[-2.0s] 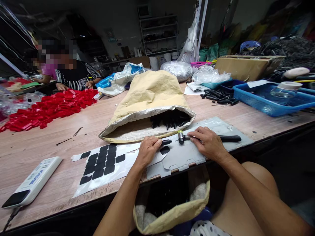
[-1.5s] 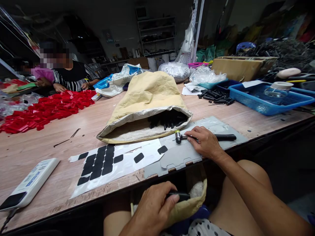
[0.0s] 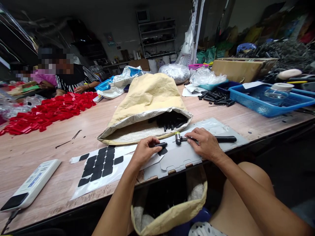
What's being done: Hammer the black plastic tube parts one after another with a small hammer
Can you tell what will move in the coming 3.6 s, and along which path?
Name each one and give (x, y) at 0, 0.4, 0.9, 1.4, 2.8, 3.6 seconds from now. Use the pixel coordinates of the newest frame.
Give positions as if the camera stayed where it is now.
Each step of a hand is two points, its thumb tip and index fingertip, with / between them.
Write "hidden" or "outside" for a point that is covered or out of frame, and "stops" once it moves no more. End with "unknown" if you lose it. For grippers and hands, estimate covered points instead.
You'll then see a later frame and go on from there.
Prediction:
small hammer with black handle: (204, 139) (204, 139) (192, 146) (193, 144) (205, 140) (205, 140)
left hand: (163, 147)/(160, 144) (161, 148)/(160, 144) (162, 150)/(163, 146) (162, 149)/(163, 146) (159, 141)/(156, 151) (175, 204)/(176, 203)
right hand: (189, 140)/(186, 136) (189, 139)/(186, 136) (181, 139)/(175, 134) (178, 142)/(169, 137) (191, 139)/(187, 137) (190, 139)/(186, 137)

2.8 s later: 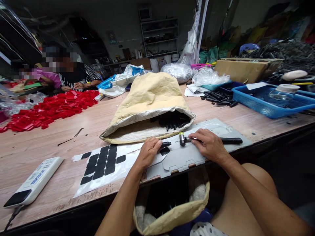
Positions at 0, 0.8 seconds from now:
left hand: (162, 141)/(158, 150) (177, 204)/(178, 203)

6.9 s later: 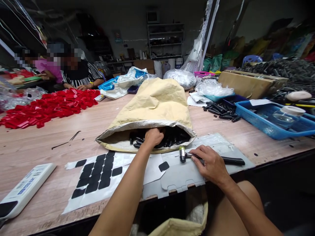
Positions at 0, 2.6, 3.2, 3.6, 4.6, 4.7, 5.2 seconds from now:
black plastic tube: hidden (159, 169) (159, 169) (159, 169) (159, 170) (160, 169) (157, 156)
black plastic tube: hidden (155, 169) (155, 169) (155, 169) (156, 167) (157, 166) (155, 152)
large yellow woven sack: (152, 114) (153, 105) (155, 110) stops
left hand: (165, 130)/(164, 129) (142, 107)/(147, 99) (154, 115)/(159, 115) (152, 114)/(159, 110) (159, 175)/(159, 166) (158, 173)/(160, 165) (154, 159)/(155, 156)

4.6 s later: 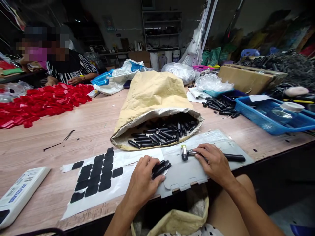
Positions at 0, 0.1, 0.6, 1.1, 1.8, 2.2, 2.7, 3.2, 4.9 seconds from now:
small hammer with black handle: (211, 155) (211, 155) (211, 154) (211, 172) (201, 184) (200, 187) (203, 182) (220, 167) (223, 162)
black plastic tube: (161, 169) (162, 168) (158, 155) (166, 164) (164, 165) (164, 165) (166, 165) (166, 165) hidden
black plastic tube: (158, 166) (159, 165) (156, 150) stops
left hand: (162, 175)/(161, 166) (161, 172)/(162, 165) (156, 159)/(156, 156) (165, 168)/(164, 164) (163, 170)/(165, 164) (163, 170)/(165, 164) (163, 170)/(165, 165) (160, 172)/(165, 165) unknown
right hand: (197, 154)/(194, 151) (197, 154)/(194, 151) (197, 154)/(195, 151) (201, 167)/(196, 161) (187, 177)/(178, 164) (185, 179)/(175, 165) (188, 177)/(177, 161) (206, 157)/(199, 147) (209, 152)/(204, 145)

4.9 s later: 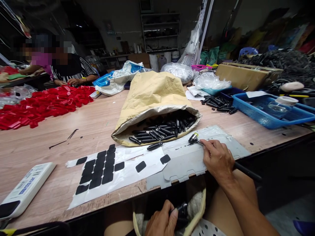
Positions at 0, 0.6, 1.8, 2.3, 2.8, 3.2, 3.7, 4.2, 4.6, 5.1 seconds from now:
small hammer with black handle: (221, 157) (222, 157) (203, 165) (190, 166) (204, 169) (201, 172) (197, 168) (195, 165) (203, 165) (217, 162)
black plastic tube: (155, 146) (156, 144) (159, 155) stops
right hand: (206, 146)/(202, 140) (207, 147)/(202, 140) (192, 154)/(186, 146) (176, 156)/(168, 145) (189, 156)/(183, 147) (185, 159)/(178, 149) (183, 157)/(175, 147) (182, 158)/(172, 147) (189, 152)/(180, 141) (201, 150)/(195, 145)

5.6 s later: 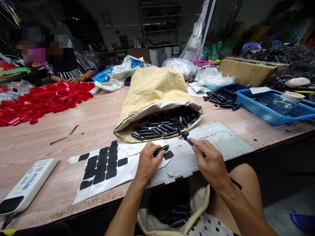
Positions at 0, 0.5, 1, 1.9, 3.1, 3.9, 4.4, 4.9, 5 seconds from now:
small hammer with black handle: (209, 159) (198, 158) (223, 156) (222, 155) (223, 155) (224, 155) (224, 155) (205, 165) (202, 168)
black plastic tube: hidden hidden hidden hidden (137, 136) (165, 151) stops
left hand: (163, 151)/(165, 149) (163, 150)/(165, 149) (160, 147)/(162, 153) (160, 149)/(162, 151) (138, 136)/(138, 141) (164, 154)/(164, 151) (166, 154)/(165, 151) (167, 155)/(167, 153) (167, 155)/(167, 153)
right hand: (196, 147)/(189, 139) (186, 151)/(172, 140) (207, 144)/(200, 137) (204, 142)/(201, 137) (205, 142)/(201, 137) (204, 142)/(201, 137) (207, 143)/(204, 141) (189, 154)/(181, 144) (187, 156)/(178, 146)

